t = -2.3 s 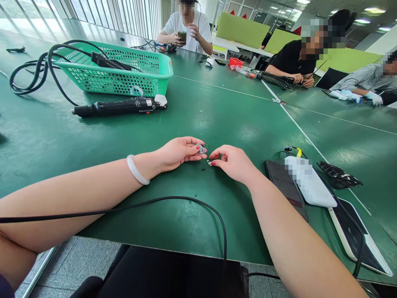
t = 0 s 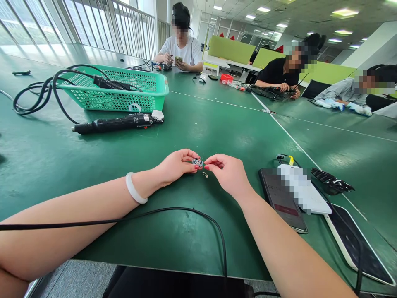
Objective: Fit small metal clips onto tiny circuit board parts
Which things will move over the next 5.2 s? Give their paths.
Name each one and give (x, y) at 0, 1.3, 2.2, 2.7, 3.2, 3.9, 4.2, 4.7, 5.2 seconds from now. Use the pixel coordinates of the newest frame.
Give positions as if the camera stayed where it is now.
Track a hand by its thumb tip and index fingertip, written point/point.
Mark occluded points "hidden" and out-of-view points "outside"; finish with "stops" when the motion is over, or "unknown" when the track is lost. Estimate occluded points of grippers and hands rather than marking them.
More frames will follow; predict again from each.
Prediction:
rectangular metal clip: (205, 175) (205, 175) (204, 174) (210, 166) (210, 169) (205, 167) hidden hidden hidden
right hand: (208, 165)/(204, 165) (205, 165)/(203, 167) (207, 175)/(206, 175) (216, 165)/(210, 168) (212, 166)/(208, 168) (212, 164)/(208, 169) (207, 166)/(204, 171) (209, 164)/(203, 169) (204, 169)/(200, 165)

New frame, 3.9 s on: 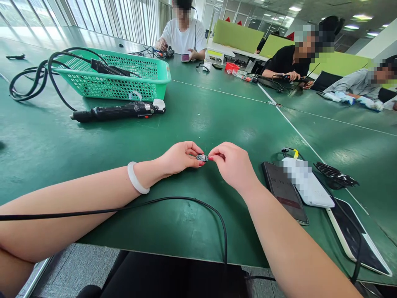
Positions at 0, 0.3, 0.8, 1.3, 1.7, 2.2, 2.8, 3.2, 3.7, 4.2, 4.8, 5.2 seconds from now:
tiny circuit board part: (202, 158) (201, 158) (201, 158) (201, 157) (202, 157) (205, 150) (205, 151) (197, 149) (181, 147) (96, 145) hidden hidden
tiny circuit board part: hidden hidden hidden hidden hidden hidden hidden hidden hidden hidden (104, 151) (147, 147)
rectangular metal clip: hidden hidden hidden hidden hidden hidden hidden hidden hidden hidden (113, 158) (151, 163)
left hand: (203, 165)/(202, 155) (203, 165)/(203, 155) (203, 165)/(203, 155) (202, 163)/(202, 154) (202, 165)/(203, 152) (202, 165)/(202, 143) (202, 164)/(203, 143) (204, 150)/(206, 147) (187, 150)/(190, 148) (103, 151)/(101, 144) (108, 156)/(110, 153) unknown
right hand: (214, 154)/(210, 159) (210, 156)/(206, 162) (211, 155)/(205, 159) (206, 160)/(202, 156) (206, 159)/(203, 157) (209, 154)/(207, 151) (209, 154)/(207, 151) (201, 154)/(200, 153) (197, 158)/(199, 151) (207, 152)/(207, 148) stops

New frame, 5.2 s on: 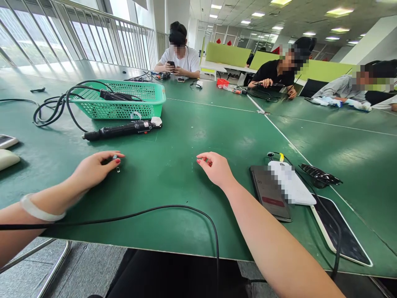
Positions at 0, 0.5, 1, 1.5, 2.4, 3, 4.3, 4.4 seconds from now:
tiny circuit board part: (147, 159) (185, 153) (186, 156) (192, 161) stops
rectangular metal clip: (149, 173) (199, 177) stops
right hand: (199, 160)/(196, 159) (204, 164)/(198, 164) (196, 166)/(194, 168) (196, 161)/(197, 162) stops

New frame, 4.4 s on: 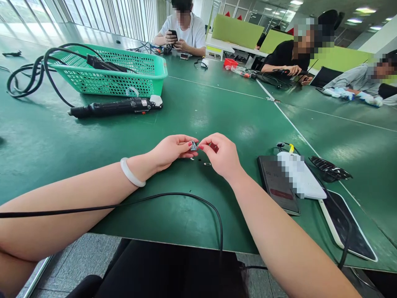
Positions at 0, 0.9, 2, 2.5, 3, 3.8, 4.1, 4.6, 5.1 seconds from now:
left hand: (193, 143)/(198, 143) (196, 149)/(203, 149) (198, 148)/(203, 148) (200, 149)/(206, 147) (198, 147)/(202, 143) (200, 149)/(202, 145) (197, 148)/(201, 146) (187, 144)/(191, 140) (186, 143)/(190, 141)
right hand: (203, 145)/(200, 149) (203, 148)/(197, 151) (199, 149)/(198, 150) (201, 149)/(198, 150) (201, 150)/(195, 149) (202, 151)/(200, 144) (203, 151)/(201, 144) (196, 158)/(197, 158) (197, 156)/(197, 161)

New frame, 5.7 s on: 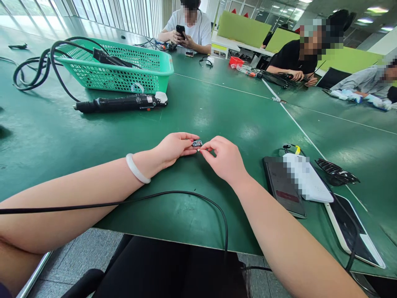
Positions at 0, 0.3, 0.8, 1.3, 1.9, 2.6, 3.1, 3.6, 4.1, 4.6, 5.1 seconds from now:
tiny circuit board part: (197, 143) (198, 150) stops
rectangular metal clip: (213, 162) (213, 162) (213, 162) (209, 160) (204, 151) hidden hidden hidden hidden hidden hidden
left hand: (194, 141)/(200, 139) (201, 147)/(207, 148) (199, 147)/(204, 146) (198, 148)/(203, 146) (200, 150)/(207, 148) (203, 153)/(208, 150) (205, 152)/(208, 150) (202, 151)/(205, 147) (203, 150)/(206, 147) (202, 151)/(206, 149) (205, 153)/(207, 150)
right hand: (202, 151)/(200, 153) (205, 149)/(201, 152) (212, 154)/(209, 154) (212, 159)/(210, 159) (210, 149)/(206, 152) (208, 150)/(204, 152) (208, 149)/(204, 152) (207, 170)/(208, 166) (210, 153)/(207, 155) (206, 153)/(204, 155) (204, 154)/(202, 152)

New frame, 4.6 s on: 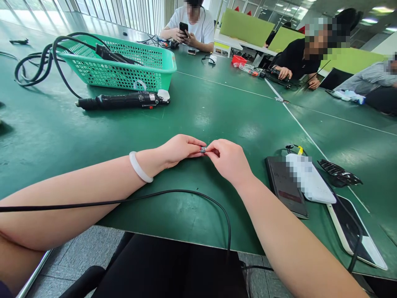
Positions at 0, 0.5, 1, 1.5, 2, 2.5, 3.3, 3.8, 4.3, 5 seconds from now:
tiny circuit board part: (203, 150) (204, 150) (204, 148) (207, 142) (206, 140) (196, 143) hidden hidden hidden hidden
tiny circuit board part: hidden hidden hidden hidden hidden hidden hidden (104, 138) (161, 138) (196, 135)
left hand: (205, 150)/(210, 147) (208, 152)/(210, 149) (202, 145)/(207, 143) (198, 151)/(204, 138) (203, 144)/(207, 138) (201, 148)/(209, 146) unknown
right hand: (209, 151)/(206, 154) (207, 152)/(205, 151) (209, 151)/(208, 149) (211, 145)/(211, 143) (209, 144)/(209, 142) (196, 148)/(201, 148) (215, 140)/(214, 135) (218, 140)/(215, 136) (217, 141)/(213, 137) (211, 158)/(204, 156)

